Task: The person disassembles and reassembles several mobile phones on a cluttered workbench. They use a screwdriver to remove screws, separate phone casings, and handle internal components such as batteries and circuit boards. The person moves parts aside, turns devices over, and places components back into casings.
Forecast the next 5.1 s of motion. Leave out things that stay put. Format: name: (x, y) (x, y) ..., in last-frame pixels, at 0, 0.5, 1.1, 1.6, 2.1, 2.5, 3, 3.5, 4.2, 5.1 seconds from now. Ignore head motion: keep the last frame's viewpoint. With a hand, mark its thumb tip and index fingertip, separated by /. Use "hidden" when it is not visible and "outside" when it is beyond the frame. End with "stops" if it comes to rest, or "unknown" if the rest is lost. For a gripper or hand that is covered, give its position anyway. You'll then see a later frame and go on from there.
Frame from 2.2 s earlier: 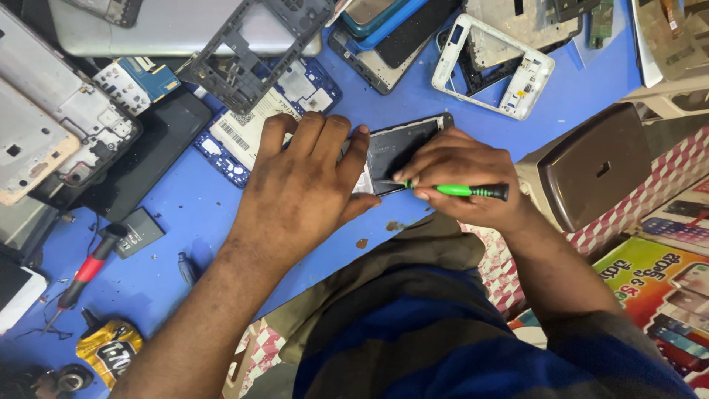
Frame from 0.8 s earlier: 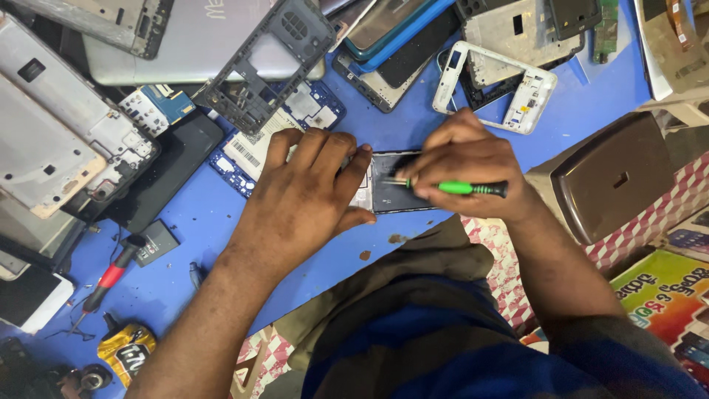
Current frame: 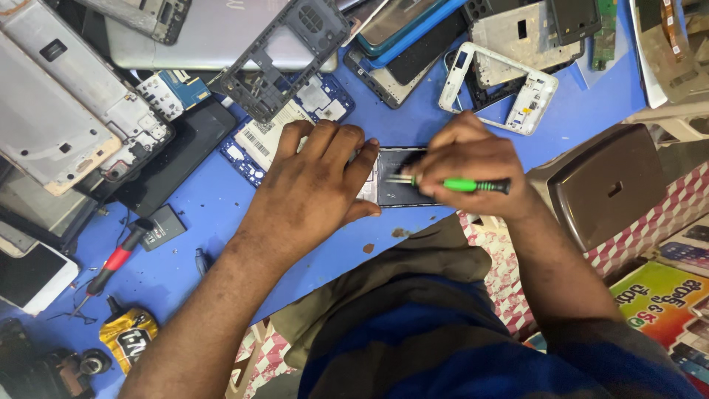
green-handled screwdriver: (456, 184) (458, 187) (543, 155) hidden hidden hidden hidden (579, 206) (496, 203) (499, 207)
right hand: (421, 193)/(422, 183) (420, 191)/(423, 183) (518, 179)/(497, 153) (495, 256)/(469, 237) (497, 271)/(467, 254) (498, 272)/(464, 258) (511, 256)/(471, 249) (640, 201)/(593, 204) (471, 192)/(477, 181) (468, 200)/(469, 190)

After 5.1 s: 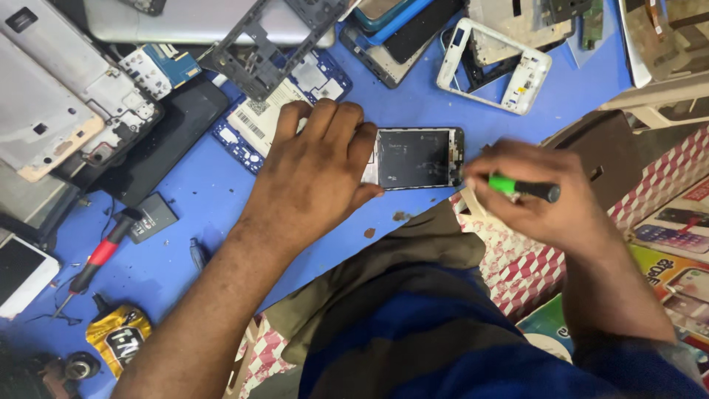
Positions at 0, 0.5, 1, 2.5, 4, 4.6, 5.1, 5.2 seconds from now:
green-handled screwdriver: (502, 185) (532, 200) (554, 210) (375, 223) (457, 136) (461, 128) (428, 121) (433, 119)
opened phone chassis with black battery bay: (398, 158) (399, 160) (395, 173) (383, 140) (366, 145) (356, 152) stops
left hand: (372, 196)/(366, 135) (369, 200)/(373, 134) (366, 183)/(377, 154) (335, 177)/(350, 175) (322, 160)/(340, 147) (355, 169)/(339, 95) (345, 160)/(341, 118) (346, 156)/(342, 118)
right hand: (470, 180)/(471, 170) (707, 144)/(672, 128) (546, 195)/(536, 191) (382, 211)/(366, 201) (414, 142)/(424, 131) (412, 145)/(431, 119) (409, 146)/(409, 123) (417, 143)/(417, 124)

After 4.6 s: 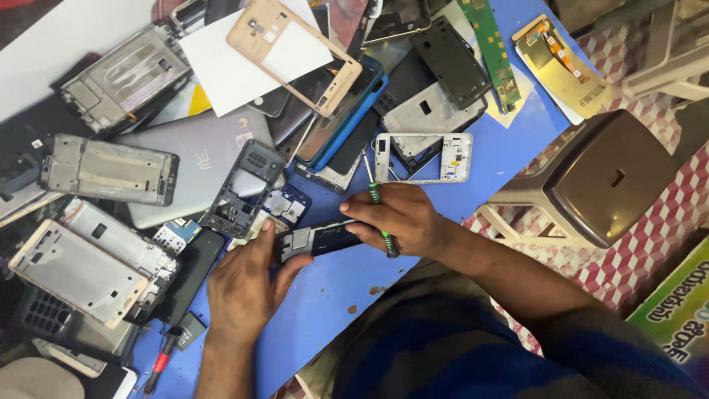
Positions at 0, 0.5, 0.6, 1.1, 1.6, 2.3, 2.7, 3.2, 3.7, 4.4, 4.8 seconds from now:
green-handled screwdriver: (379, 205) (359, 204) (360, 203) (495, 109) (535, 119) (528, 178) (535, 194) (518, 189) (360, 248) (274, 180) (237, 223)
opened phone chassis with black battery bay: (323, 238) (333, 235) (332, 235) (334, 229) stops
black phone back cover: (451, 62) (451, 62) (451, 62) (445, 67) (476, 90) (432, 164) (429, 185) (414, 184) (306, 280) (270, 292) (270, 292)
left hand: (313, 259)/(273, 219) (310, 251)/(293, 225) (309, 248)/(294, 224) (298, 251)/(288, 243) (268, 267)/(259, 266) (269, 267)/(260, 265) (267, 265)/(258, 263) (269, 260)/(257, 263) (253, 266)/(236, 284) (245, 271)/(220, 272) (251, 270)/(229, 272)
right hand: (349, 228)/(348, 210) (353, 226)/(341, 213) (355, 224)/(346, 213) (461, 110)/(487, 68) (488, 134)/(502, 108) (457, 194)/(483, 167) (457, 221)/(486, 189) (447, 219)/(470, 186) (354, 295)/(342, 262) (285, 205)/(277, 195) (228, 244)/(227, 236)

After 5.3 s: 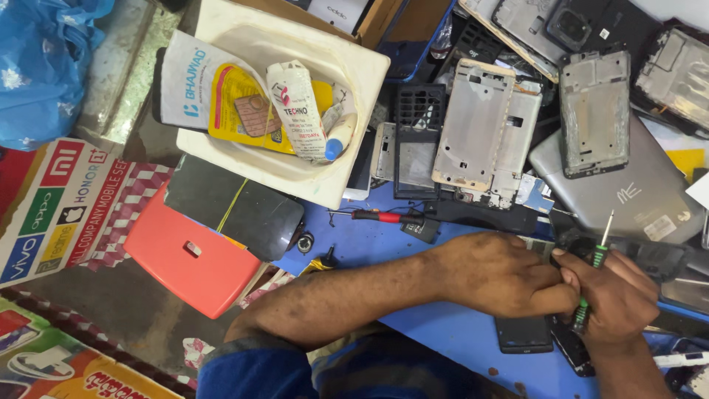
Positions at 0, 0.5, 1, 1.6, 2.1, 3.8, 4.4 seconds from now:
green-handled screwdriver: (594, 269) (581, 277) (581, 277) (578, 274) (582, 278) (573, 240) (573, 259)
gold-rimmed phone frame with black keypad housing: (473, 125) (473, 125) (491, 148) (491, 170) (504, 181) (514, 180) (425, 165)
left hand: (558, 287)/(559, 286) (563, 243)/(570, 212) (522, 221)/(513, 170) (509, 220)/(532, 176) (517, 254)/(527, 201) (445, 210)/(470, 199) (408, 228)/(425, 204)
right hand: (559, 261)/(563, 250) (551, 265)/(554, 260) (551, 266)/(551, 257) (551, 264)/(549, 257) (554, 266)/(552, 259) (538, 236)/(536, 226) (544, 252)/(541, 245)

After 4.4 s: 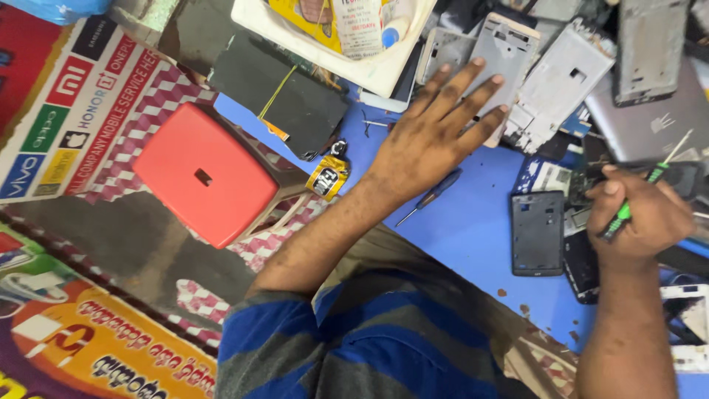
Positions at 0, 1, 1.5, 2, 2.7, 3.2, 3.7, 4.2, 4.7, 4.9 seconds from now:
green-handled screwdriver: (646, 186) (659, 185) outside outside (706, 194) (668, 192) (627, 192) (614, 192) (589, 203) (516, 192)
gold-rimmed phone frame with black keypad housing: (498, 75) (582, 190) outside outside (642, 152) (611, 148) (547, 140) (434, 92) hidden hidden
silver metal phone midframe: (559, 86) (559, 86) (559, 86) (549, 104) (581, 145) (567, 166) (518, 167) (417, 113) (451, 120) (429, 129)
left hand: (474, 136)/(501, 109) (534, 206)/(555, 152) (536, 177)/(551, 140) (517, 181)/(538, 156) (558, 217)/(548, 217) (572, 250)/(578, 241) (506, 183)/(495, 145) (431, 120)/(409, 85) (443, 123)/(449, 75) (426, 126)/(427, 86)
right hand: (616, 175)/(609, 173) (588, 211)/(618, 171) outside outside (642, 174)/(677, 166) (603, 196)/(635, 171) (584, 200)/(607, 176) (562, 201)/(606, 180) (537, 240)/(560, 200) (509, 228)/(506, 212)

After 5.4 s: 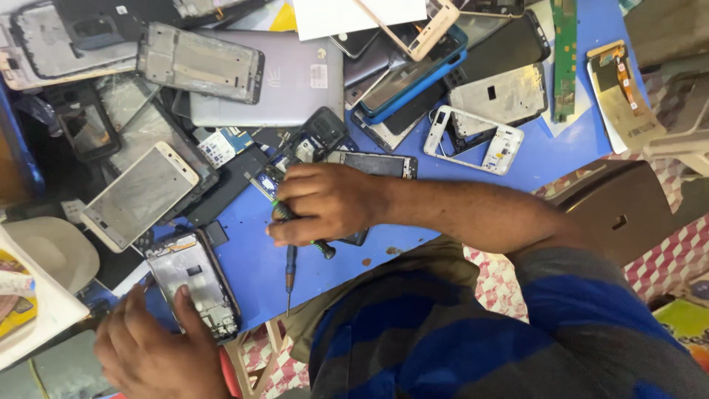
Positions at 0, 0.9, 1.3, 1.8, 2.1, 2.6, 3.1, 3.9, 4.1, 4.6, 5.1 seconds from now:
green-handled screwdriver: (295, 222) hidden hidden hidden hidden (657, 102) (639, 101) (683, 103) (698, 104) outside (614, 143)
stack of gold phone frame, white sheet and dark tablet parts: (404, 13) (420, 4) outside outside (596, 7) (606, 97) (611, 97) (621, 91) stops
white-edged tablet display panel: hidden hidden hidden hidden hidden hidden hidden hidden hidden (686, 57) (598, 89)
left hand: (180, 285)/(143, 291) (300, 242)/(287, 235) (276, 241)/(260, 232) (278, 238)/(262, 228) (277, 237)/(263, 224) (298, 235)/(280, 234) (306, 238)/(286, 229) (303, 237)/(285, 237) (301, 237)/(286, 236) (298, 233)/(285, 234) (306, 234)/(292, 233)
right hand: (287, 241)/(277, 232) (473, 19)/outside outside outside (622, 10)/outside (616, 110)/(648, 84) (621, 111)/(641, 85) unknown

